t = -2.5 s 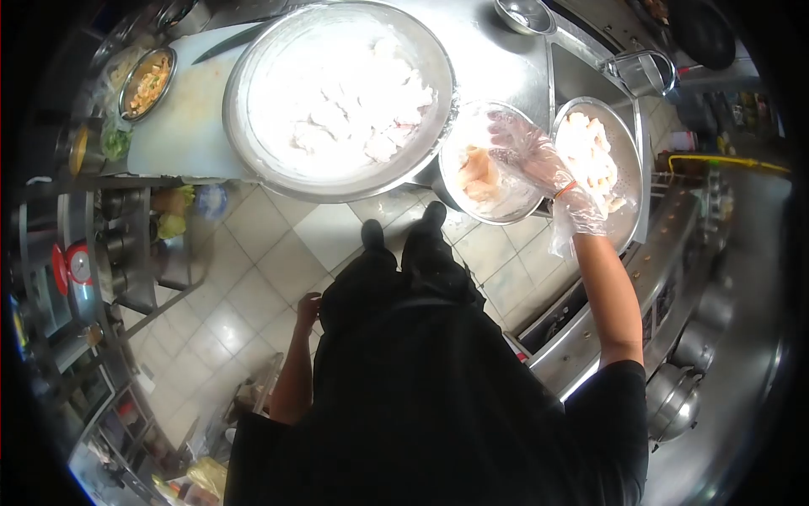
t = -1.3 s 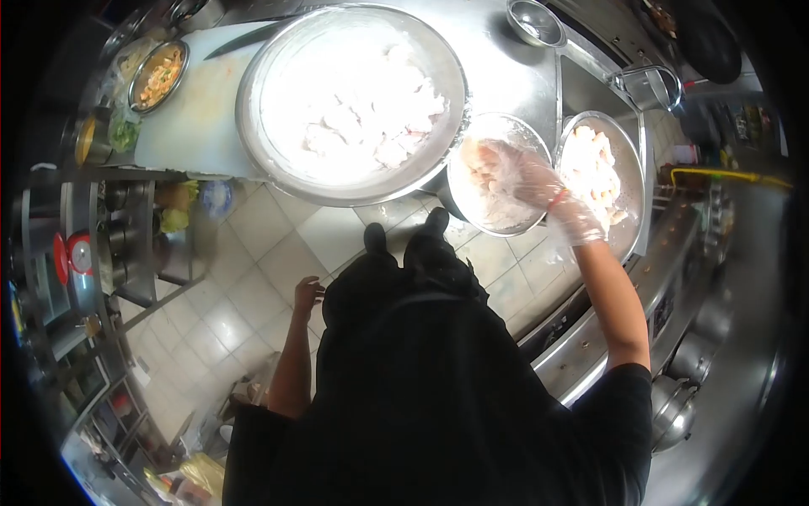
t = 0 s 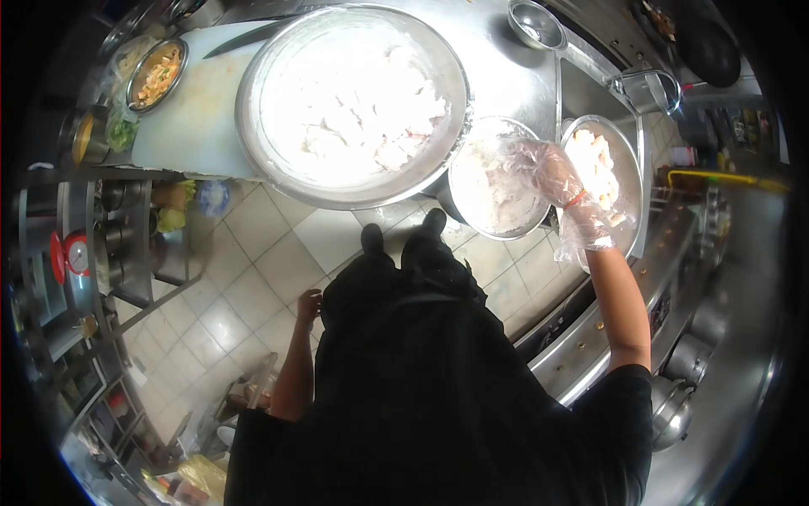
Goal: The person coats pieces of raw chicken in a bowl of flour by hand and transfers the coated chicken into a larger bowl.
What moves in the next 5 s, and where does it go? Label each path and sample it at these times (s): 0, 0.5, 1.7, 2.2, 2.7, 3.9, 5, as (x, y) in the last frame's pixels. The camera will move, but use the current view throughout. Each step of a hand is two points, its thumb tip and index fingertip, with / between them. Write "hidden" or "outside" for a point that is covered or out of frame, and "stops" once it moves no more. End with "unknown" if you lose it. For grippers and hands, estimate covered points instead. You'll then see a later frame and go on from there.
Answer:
first handful of chicken pieces: (506, 180) (493, 169) (497, 188) (459, 68) (477, 174) hidden hidden
left hand: (320, 296)/(321, 291) (319, 288)/(319, 281) (318, 284)/(319, 279) (319, 295)/(319, 290) (318, 297)/(318, 292) (334, 288)/(334, 282) (418, 323)/(416, 320)
right hand: (514, 174)/(510, 143) (499, 178)/(496, 143) (485, 180)/(488, 156) (465, 83)/(469, 48) (469, 166)/(474, 159) (597, 191)/(609, 159) (602, 195)/(593, 187)

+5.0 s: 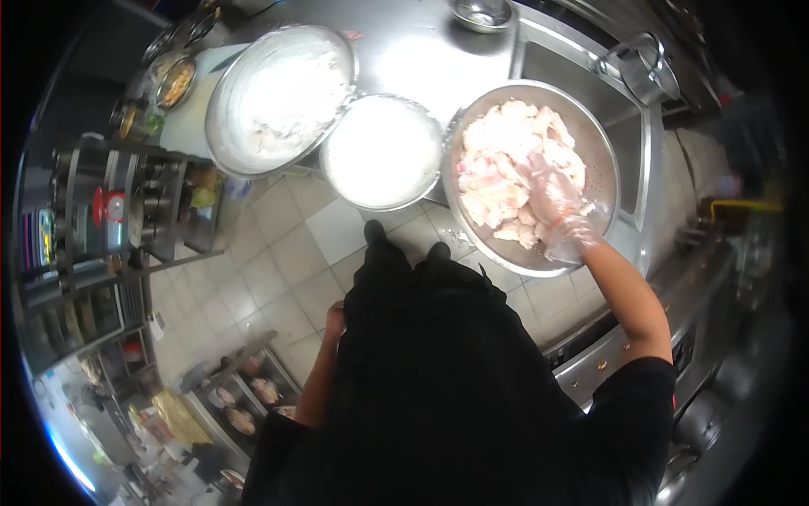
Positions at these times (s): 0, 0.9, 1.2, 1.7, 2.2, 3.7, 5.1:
second handful of chicken pieces: (531, 171) (299, 143) (283, 141) (283, 141) hidden (370, 147) (390, 144)
left hand: (349, 305)/(351, 302) (259, 249)/(263, 246) (249, 252)/(253, 247) (232, 261)/(236, 258) (230, 246)/(234, 243) (277, 292)/(281, 289) (337, 191)/(341, 203)
right hand: (529, 170)/(523, 163) (341, 141)/(349, 119) (297, 69)/(306, 66) (274, 66)/(288, 60) (283, 66)/(292, 61) (360, 160)/(366, 131) (363, 184)/(368, 177)

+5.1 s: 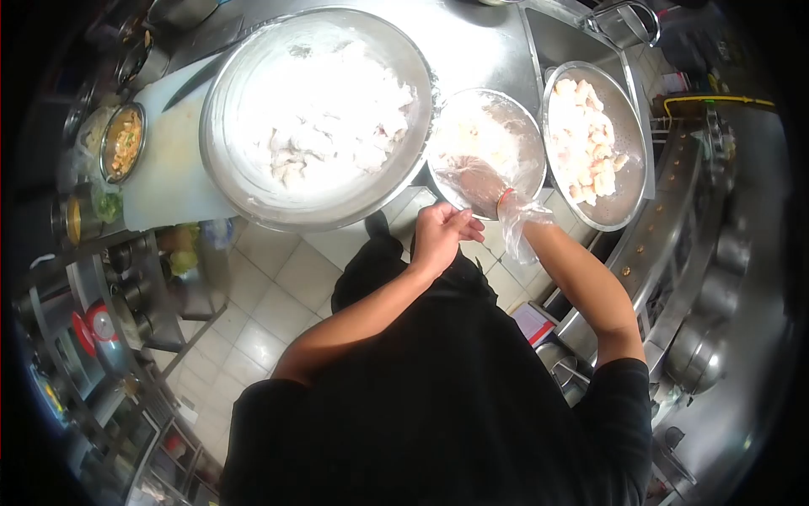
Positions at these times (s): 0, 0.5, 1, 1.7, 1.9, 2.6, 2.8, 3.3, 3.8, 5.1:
second handful of chicken pieces: (478, 142) (460, 139) (463, 156) (478, 153) (486, 149) (492, 156) (484, 161) (487, 157) (501, 153) (481, 168)
left hand: (468, 210)/(473, 221) (383, 235)/(389, 233) (337, 238)/(343, 234) (193, 216)/(208, 225) (205, 207)/(217, 209) (150, 244)/(157, 251) unknown
right hand: (457, 190)/(451, 180) (510, 155)/(502, 127) (459, 151)/(459, 117) (467, 130)/(467, 111) (500, 148)/(492, 129) (520, 169)/(514, 125) (476, 157)/(473, 141) (492, 160)/(478, 126) (508, 153)/(508, 113) (469, 168)/(461, 157)

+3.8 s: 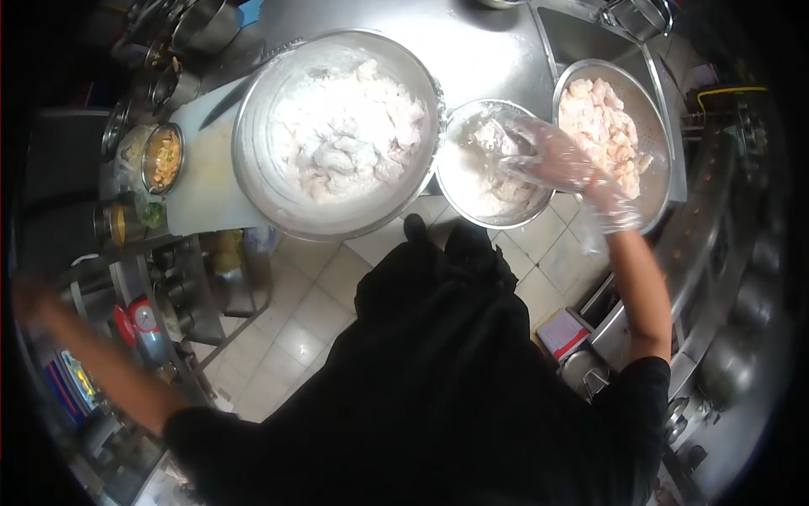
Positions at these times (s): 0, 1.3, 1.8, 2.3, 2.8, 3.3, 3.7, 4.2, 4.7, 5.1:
second handful of chicken pieces: (501, 157) (494, 172) (494, 162) (494, 164) (490, 155) (479, 161) (486, 161) (327, 82) (479, 169) (506, 167)
right hand: (510, 156)/(509, 114) (481, 172)/(474, 161) (487, 180)/(477, 163) (482, 179)/(471, 157) (499, 167)/(473, 133) (477, 180)/(464, 135) (493, 152)/(478, 128) (342, 81)/(337, 59) (477, 154)/(473, 130) (508, 161)/(510, 146)

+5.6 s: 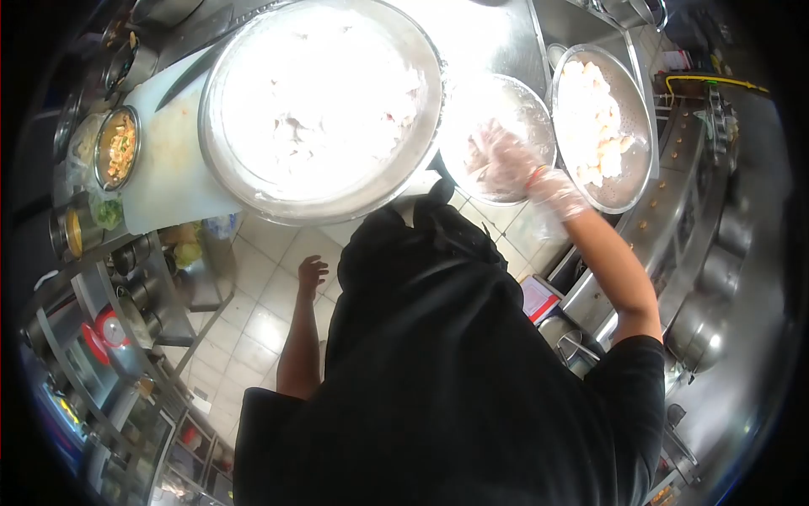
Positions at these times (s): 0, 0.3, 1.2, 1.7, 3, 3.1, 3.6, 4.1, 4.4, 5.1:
second handful of chicken pieces: (487, 152) (505, 137) (494, 140) (297, 104) hidden hidden hidden hidden hidden hidden
left hand: (320, 261)/(321, 256) (320, 258)/(320, 252) (317, 255)/(318, 249) (320, 262)/(320, 254) (339, 248)/(335, 242) (347, 252)/(344, 245) (430, 285)/(428, 276) (499, 256)/(492, 248) (471, 301)/(468, 291) (428, 279)/(426, 271)
right hand: (478, 155)/(472, 126) (483, 141)/(485, 118) (481, 132)/(482, 119) (329, 117)/(283, 97) (348, 58)/(339, 34) (372, 75)/(358, 51) (684, 182)/(683, 175) (730, 200)/(722, 168) (672, 161)/(667, 139) (583, 122)/(572, 86)

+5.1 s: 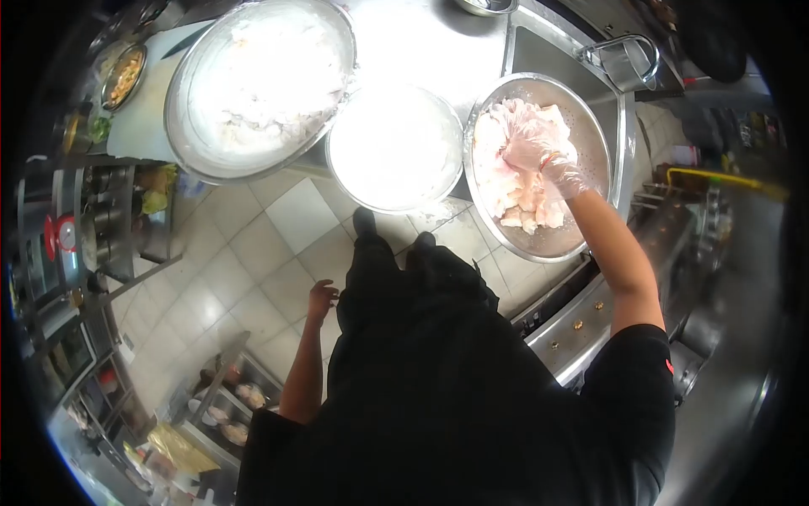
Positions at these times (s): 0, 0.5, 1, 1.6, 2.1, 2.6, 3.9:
third handful of chicken pieces: (525, 129) (535, 128) (462, 119) (359, 150) (398, 158) (381, 168) (404, 146)
left hand: (331, 288)/(333, 281) (316, 296)/(317, 291) (313, 303)/(314, 295) (270, 278)/(272, 272) (259, 252)/(262, 247) (259, 268)/(261, 262) (251, 254)/(253, 247)
right hand: (509, 146)/(505, 107) (521, 134)/(516, 129) (445, 131)/(447, 100) (370, 147)/(362, 131) (384, 156)/(391, 135) (368, 170)/(374, 144) (399, 137)/(391, 113)

